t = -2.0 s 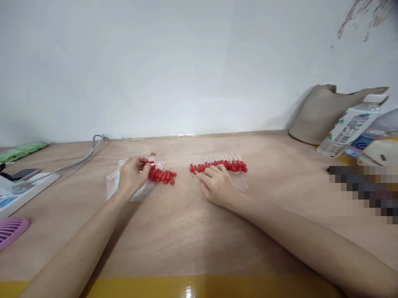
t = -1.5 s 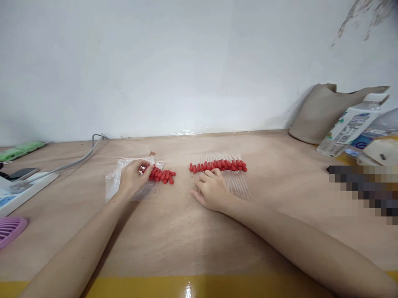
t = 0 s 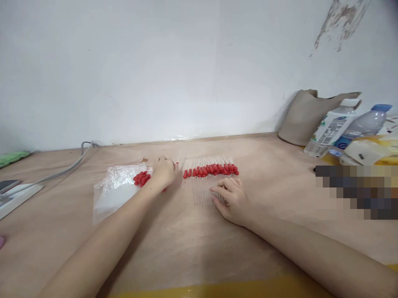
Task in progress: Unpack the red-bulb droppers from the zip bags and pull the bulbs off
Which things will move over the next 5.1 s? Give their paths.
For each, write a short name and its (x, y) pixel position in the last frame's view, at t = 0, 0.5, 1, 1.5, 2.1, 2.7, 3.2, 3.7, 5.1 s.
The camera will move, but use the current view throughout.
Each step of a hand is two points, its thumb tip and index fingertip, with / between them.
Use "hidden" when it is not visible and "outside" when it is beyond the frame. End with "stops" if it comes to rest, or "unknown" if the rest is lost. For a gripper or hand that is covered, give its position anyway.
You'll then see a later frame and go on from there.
red rubber bulb: (177, 165) (190, 202) (192, 207) (193, 208) (192, 214) (186, 213) (160, 181) (139, 170) hidden
clear dropper tube: hidden (202, 202) (201, 206) (200, 207) (200, 213) (208, 209) (202, 188) (189, 184) hidden
left hand: (178, 164)/(175, 171) (186, 207)/(188, 204) (196, 210)/(198, 202) (197, 212)/(200, 206) (194, 217)/(200, 214) (189, 217)/(196, 215) (163, 184)/(169, 174) (141, 174)/(138, 170) (165, 180)/(165, 178)
right hand: (215, 195)/(210, 190) (205, 207)/(199, 196) (204, 207)/(199, 203) (204, 211)/(200, 210) (204, 215)/(203, 214) (219, 210)/(211, 208) (209, 192)/(202, 190) (189, 191)/(187, 191) (197, 203)/(197, 201)

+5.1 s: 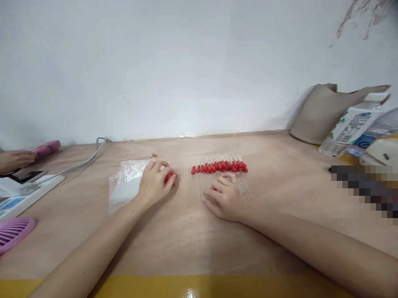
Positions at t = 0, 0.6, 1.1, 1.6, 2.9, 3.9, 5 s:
red rubber bulb: (193, 171) (190, 167) (201, 200) (203, 203) (201, 208) (140, 162) (145, 169)
clear dropper tube: hidden (197, 160) (215, 199) (210, 202) (210, 208) (206, 178) (196, 182)
left hand: (174, 174)/(173, 173) (189, 169)/(186, 170) (195, 202)/(196, 199) (206, 205)/(209, 199) (202, 212)/(208, 208) (139, 165)/(143, 159) (146, 167)/(146, 167)
right hand: (205, 198)/(205, 197) (228, 192)/(224, 191) (218, 202)/(213, 194) (212, 206)/(208, 199) (218, 209)/(212, 207) (215, 181)/(210, 180) (185, 202)/(193, 191)

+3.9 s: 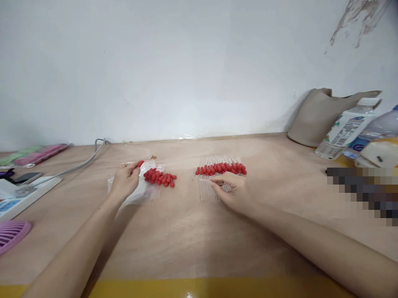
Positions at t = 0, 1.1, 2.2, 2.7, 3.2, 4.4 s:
red rubber bulb: (139, 164) (144, 171) hidden hidden hidden hidden
clear dropper tube: (206, 180) (195, 184) hidden hidden hidden hidden
red rubber bulb: (198, 171) (198, 171) hidden (197, 197) (202, 202) (199, 211)
clear dropper tube: hidden hidden hidden (210, 196) (208, 201) (209, 211)
left hand: (138, 167)/(142, 161) (145, 168)/(145, 169) unknown
right hand: (215, 182)/(209, 181) (184, 203)/(193, 193) (223, 194)/(219, 194) (214, 200)/(210, 190) (212, 203)/(207, 198) (219, 212)/(212, 210)

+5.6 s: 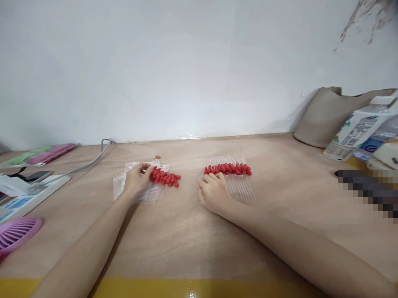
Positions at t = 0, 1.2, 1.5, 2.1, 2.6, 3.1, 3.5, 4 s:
red rubber bulb: hidden (212, 170) (211, 170) (221, 196) (217, 204) (219, 206) (221, 208) (242, 182)
clear dropper tube: hidden hidden hidden (208, 196) (211, 204) (210, 206) (210, 208) (192, 182)
left hand: (153, 166)/(151, 167) (200, 203)/(198, 179) (200, 206)/(199, 179) (202, 197)/(209, 187) (209, 206)/(212, 202) (207, 210)/(211, 209) (204, 211)/(208, 209) (184, 188)/(189, 184)
right hand: (201, 187)/(201, 188) (209, 170)/(213, 172) (210, 168)/(211, 172) (231, 195)/(223, 192) (218, 204)/(213, 201) (221, 209)/(215, 204) (223, 209)/(218, 205) (243, 185)/(238, 179)

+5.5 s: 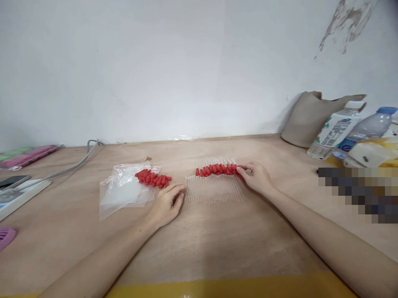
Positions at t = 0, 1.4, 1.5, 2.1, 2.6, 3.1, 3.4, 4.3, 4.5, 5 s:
red rubber bulb: (241, 168) (243, 177) stops
red rubber bulb: hidden (208, 196) (208, 196) (207, 208) (210, 209) (249, 171) (245, 175) (240, 179) stops
clear dropper tube: hidden (197, 196) (198, 196) (200, 208) (201, 209) (176, 179) (177, 178) (183, 186) hidden hidden
red rubber bulb: hidden (259, 165) (259, 165) (259, 165) (259, 165) (259, 165) (259, 165) (261, 161) (255, 157) (219, 196)
clear dropper tube: hidden (248, 160) (248, 160) (248, 160) (248, 160) (248, 160) (248, 160) (251, 157) (244, 150) (202, 195)
left hand: (183, 193)/(188, 190) (193, 197)/(199, 189) (195, 199)/(199, 194) (199, 210)/(201, 208) (196, 212)/(200, 209) (171, 187)/(176, 180) (171, 187)/(179, 176) (181, 190)/(184, 185) (183, 189)/(185, 184) (188, 195)/(193, 186)
right hand: (238, 167)/(237, 167) (218, 196)/(210, 194) (216, 198)/(209, 194) (208, 209)/(204, 205) (214, 211)/(207, 207) (242, 172)/(242, 169) (245, 177)/(243, 178) (258, 162)/(259, 162) (253, 160)/(252, 159) (218, 196)/(217, 197)

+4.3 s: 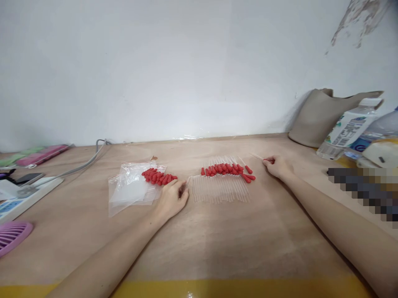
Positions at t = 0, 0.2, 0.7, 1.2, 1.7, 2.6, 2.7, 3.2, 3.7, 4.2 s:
red rubber bulb: (269, 161) (264, 157) (231, 196) (221, 205) (222, 209) (260, 168) (260, 168) (258, 174) (257, 174) (261, 174)
clear dropper tube: (258, 156) (251, 150) (209, 194) (211, 204) (210, 209) (185, 180) (181, 175) (183, 179) (187, 183) (188, 187)
left hand: (187, 189)/(189, 184) (188, 188)/(191, 183) (194, 194)/(199, 185) (206, 206)/(208, 202) (204, 211)/(208, 209) (177, 186)/(182, 181) (174, 185)/(181, 176) (178, 187)/(184, 183) (188, 191)/(190, 187) (196, 203)/(192, 186)
right hand: (264, 162)/(265, 162) (259, 159)/(259, 159) (225, 196)/(223, 196) (215, 205)/(213, 203) (218, 211)/(216, 208) (251, 170)/(251, 165) (252, 170)/(254, 166) (246, 176)/(249, 175) (247, 175)/(249, 176) (255, 169)/(256, 173)

